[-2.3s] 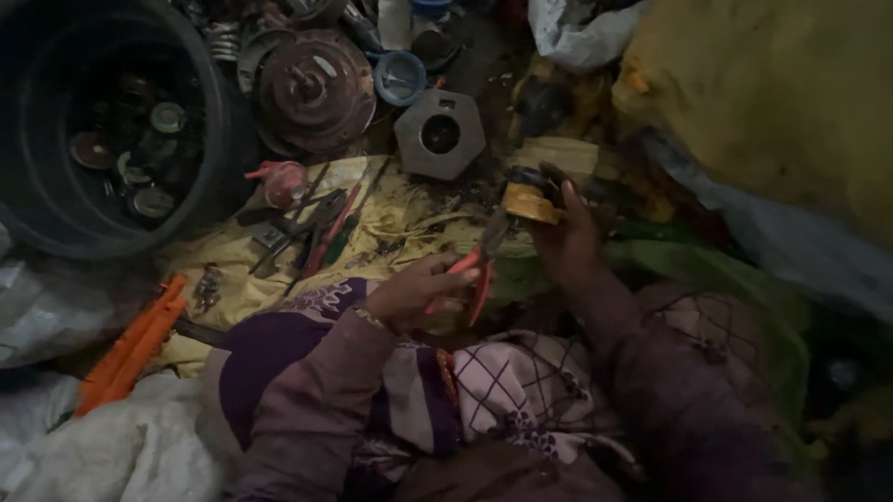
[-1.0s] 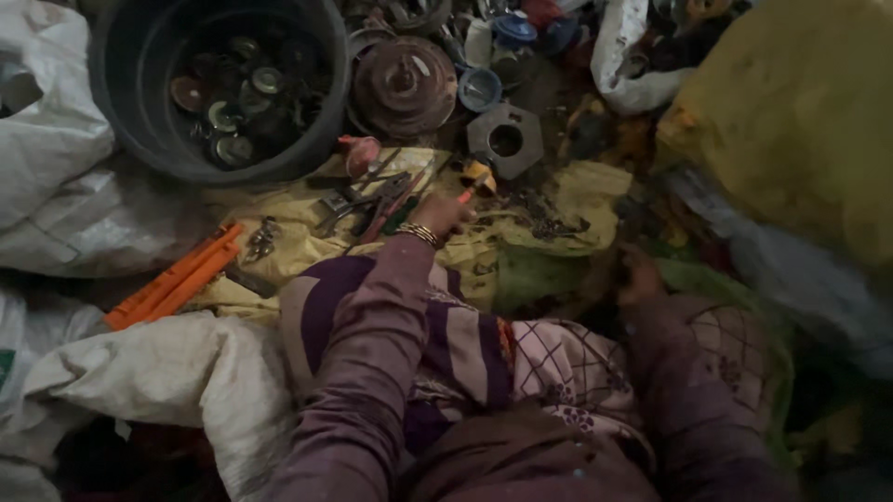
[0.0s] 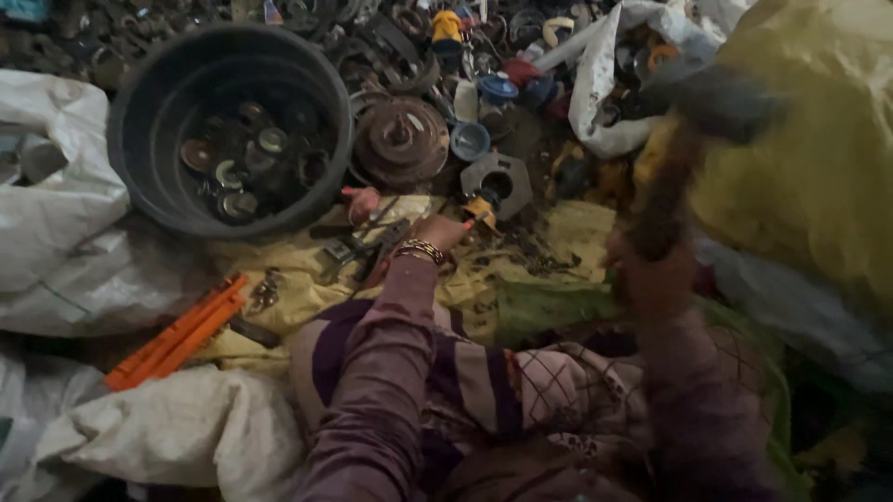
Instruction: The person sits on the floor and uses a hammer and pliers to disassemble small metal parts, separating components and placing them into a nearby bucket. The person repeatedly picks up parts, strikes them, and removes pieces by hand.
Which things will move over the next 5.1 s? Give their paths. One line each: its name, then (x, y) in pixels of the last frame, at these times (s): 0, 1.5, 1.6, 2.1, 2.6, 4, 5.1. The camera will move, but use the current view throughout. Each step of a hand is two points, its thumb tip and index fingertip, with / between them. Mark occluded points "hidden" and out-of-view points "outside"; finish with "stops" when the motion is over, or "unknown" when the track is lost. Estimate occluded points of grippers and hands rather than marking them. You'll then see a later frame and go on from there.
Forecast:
wooden-handled hammer: (688, 156) (609, 178) (653, 167) (596, 170) (547, 172) hidden (872, 155)
yellow plastic housing: (480, 212) (484, 194) (483, 194) (481, 201) (487, 196) (487, 203) (485, 205)
left hand: (470, 229)/(457, 248) (475, 216)/(460, 232) (474, 215)/(463, 232) (482, 210)/(459, 223) (482, 206)/(459, 236) (495, 207)/(473, 223) (492, 211)/(472, 225)
right hand: (615, 241)/(638, 220) (590, 233)/(604, 212) (630, 227)/(652, 204) outside (542, 237)/(548, 205) (803, 155)/(877, 99) (795, 148)/(817, 122)

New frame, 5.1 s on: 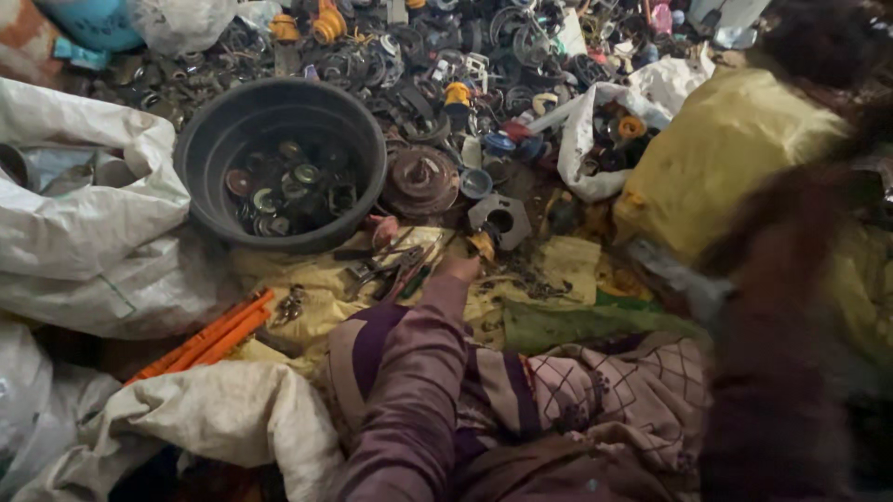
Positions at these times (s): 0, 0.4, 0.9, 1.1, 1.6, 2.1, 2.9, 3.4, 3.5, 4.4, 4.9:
red-handled pliers: (473, 257) (478, 252) (474, 256) (471, 254) (498, 236) (498, 239) (527, 210) (467, 257) (461, 267) (500, 274) (500, 274)
wooden-handled hammer: (795, 195) (784, 151) (587, 242) (591, 319) (604, 317) (605, 311) (602, 312) stops
yellow plastic housing: (481, 245) (483, 244) (485, 237) (477, 225) (477, 196) (471, 212) (480, 167) (460, 236) (453, 249) (462, 296) (462, 296)
black round cap: (491, 233) (493, 231) (508, 231) stops
left hand: (489, 250)/(469, 264) (490, 254)/(471, 267) (478, 255)/(458, 265) (469, 251)/(449, 248) (435, 245)/(432, 226) (420, 255)/(420, 239) (417, 228)/(405, 216) (418, 256)/(408, 255) (415, 276)/(403, 274) (418, 236)/(421, 220) (411, 238)/(406, 238)
right hand: (739, 190)/(752, 171) (653, 212)/(655, 208) (575, 264)/(570, 289) (581, 294)/(571, 316) (560, 301)/(547, 316) (552, 303)/(544, 321) (559, 301)/(550, 318) (558, 306)/(548, 322) (551, 311)/(554, 319) (563, 285)/(563, 285) (552, 285)/(553, 286)

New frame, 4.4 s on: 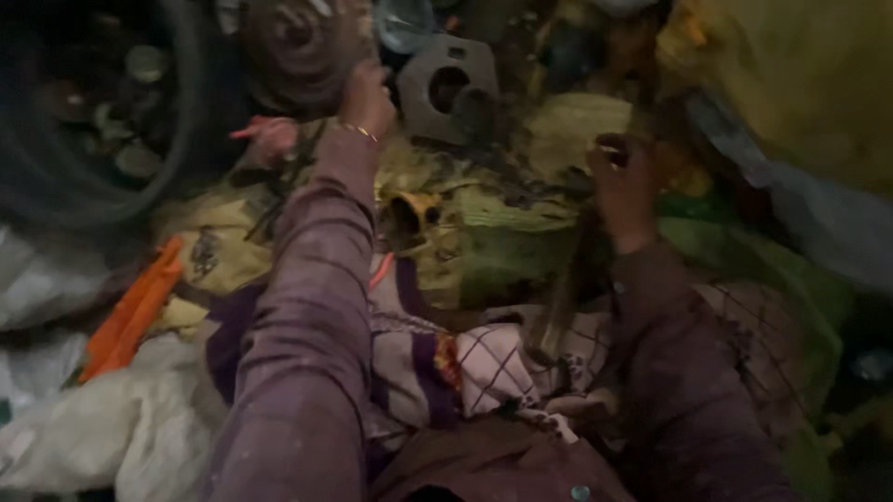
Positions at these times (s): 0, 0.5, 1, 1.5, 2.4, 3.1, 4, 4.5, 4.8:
red-handled pliers: (384, 264) (384, 264) (384, 264) (384, 264) (384, 264) (384, 264) (384, 264) (381, 236) (393, 225)
yellow plastic housing: (414, 213) (414, 213) (414, 213) (414, 213) (414, 213) (414, 213) (414, 213) (414, 213) (413, 192)
black round cap: (474, 109) (474, 109) (474, 109) (474, 109) (483, 89) (491, 86) hidden hidden hidden
small dark metal piece: hidden (350, 90) (412, 143) (237, 90) hidden hidden hidden hidden hidden
left hand: (394, 86)/(394, 59) (377, 98)/(370, 98) (425, 152)/(415, 141) (209, 81)/(221, 85) (480, 104)/(481, 78) (483, 96)/(487, 72) (379, 225)/(350, 216) (409, 244)/(385, 242) (406, 221)/(382, 227)
right hand: (591, 144)/(596, 138) (571, 150)/(578, 145) (569, 144)/(573, 141) (567, 142)/(570, 146) (521, 154)/(530, 149) (512, 157)/(517, 154) (545, 152)/(547, 149) (565, 156)/(569, 156) (559, 159)/(568, 155)

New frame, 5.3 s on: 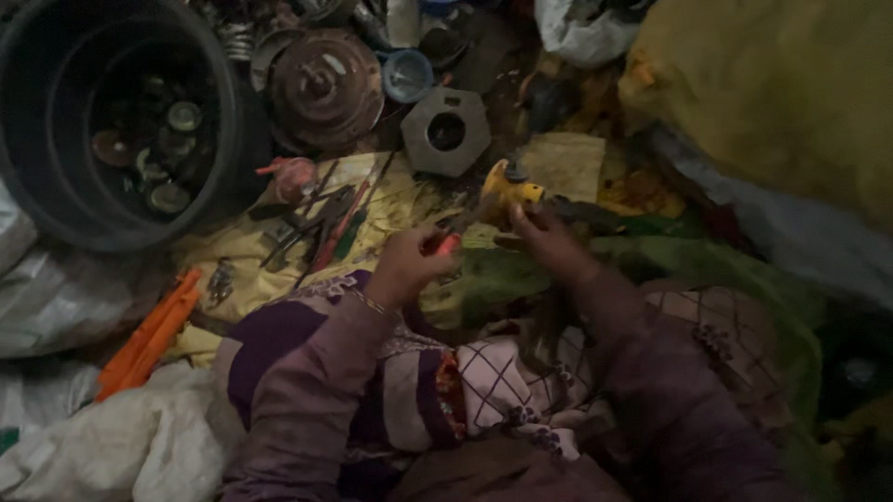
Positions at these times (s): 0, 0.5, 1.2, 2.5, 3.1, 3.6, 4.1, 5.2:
red-handled pliers: (453, 234) (481, 257) (480, 269) (406, 183) (418, 199) (320, 205) (344, 193) (407, 245)
wooden-handled hammer: (562, 258) (562, 258) (562, 258) (596, 238) (570, 192) (571, 229) (567, 236) (567, 236)
yellow plastic housing: (511, 191) (548, 187) (563, 215) (414, 131) (431, 174) (423, 183) (428, 177) (490, 194)
left hand: (450, 260)/(443, 253) (479, 262)/(468, 270) (482, 309)/(513, 281) (461, 183)/(450, 184) (465, 204)/(453, 213) (393, 196)/(389, 204) (420, 198)/(408, 216) (439, 260)/(436, 238)
right hand: (515, 207)/(508, 200) (545, 197)/(536, 183) (592, 210)/(548, 211) (588, 213)/(596, 212) (568, 234)/(572, 225) (562, 222)/(589, 189) (441, 179)/(445, 146) (542, 208)/(555, 178)

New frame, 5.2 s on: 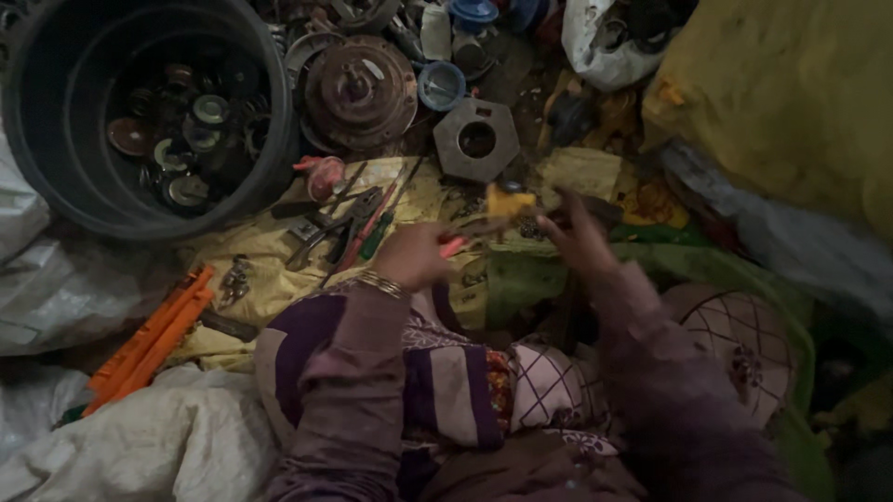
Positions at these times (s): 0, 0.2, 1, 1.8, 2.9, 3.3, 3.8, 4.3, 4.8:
red-handled pliers: (459, 240) (416, 228) (439, 208) (446, 205) (446, 202) (446, 201) (439, 193) (446, 218) (427, 208)
wooden-handled hammer: (585, 248) (584, 248) (588, 179) (574, 180) (513, 150) (497, 185) (764, 57) (493, 200) (584, 172)
yellow plastic housing: (509, 202) (453, 196) (467, 186) (471, 184) (472, 184) (468, 187) (463, 174) (460, 203) (447, 189)
left hand: (452, 266)/(447, 245) (417, 239)/(400, 250) (436, 210)/(413, 213) (447, 208)/(418, 214) (447, 207)/(421, 216) (449, 205)/(428, 203) (441, 201)/(415, 213) (449, 222)/(425, 225) (427, 213)/(411, 220)
right hand: (546, 220)/(557, 192) (578, 240)/(597, 229) (572, 227)/(578, 205) (530, 215)/(535, 198) (525, 186)/(537, 196) (516, 196)/(524, 198) (658, 130)/(637, 125) (502, 216)/(512, 215) (574, 202)/(576, 215)

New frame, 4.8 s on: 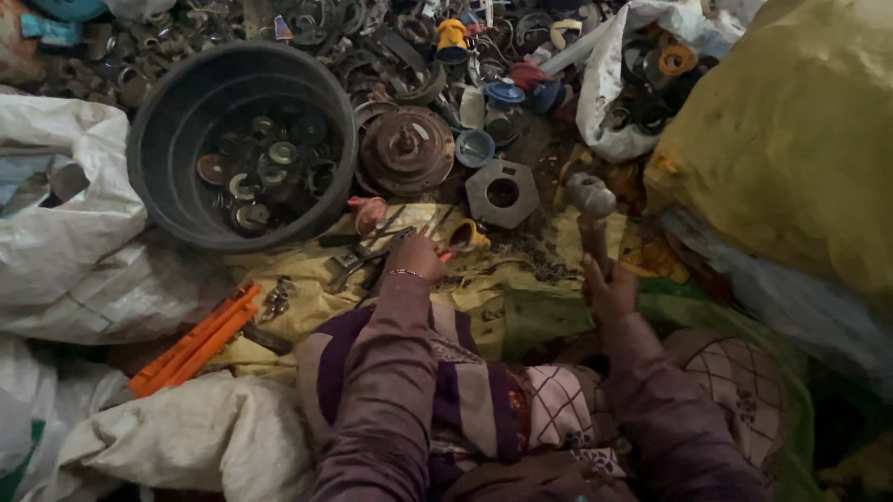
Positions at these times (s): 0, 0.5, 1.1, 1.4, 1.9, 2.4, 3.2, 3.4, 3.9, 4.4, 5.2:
red-handled pliers: (446, 255) (451, 253) (430, 248) (434, 247) (444, 245) (437, 256) (402, 425) (369, 487) outside stops
wooden-handled hammer: (593, 230) (541, 247) (503, 245) (638, 201) (559, 190) (592, 294) (567, 299) stops
yellow plastic housing: (469, 237) (470, 232) (468, 232) (470, 230) (468, 229) (477, 213) outside outside stops
yellow plastic housing with metal collar: hidden hidden hidden hidden hidden hidden (540, 477) (540, 477) (580, 468) (534, 409) (474, 427)
left hand: (446, 259)/(431, 265) (447, 261)/(428, 261) (428, 261)/(417, 253) (437, 252)/(421, 253) (447, 259)/(424, 266) (428, 258)/(423, 239) (402, 381)/(388, 369) (388, 436)/(360, 416) (575, 478)/(581, 431) (516, 389)/(508, 369) (434, 395)/(448, 385)
right hand: (583, 258)/(585, 271) (545, 274)/(559, 272) (510, 269)/(524, 267) (580, 246)/(576, 241) (549, 226)/(549, 237) (576, 292)/(577, 299) (484, 333)/(474, 321) (507, 328)/(502, 324) (591, 299)/(579, 306) (608, 312)/(591, 313) (541, 438)/(541, 401)

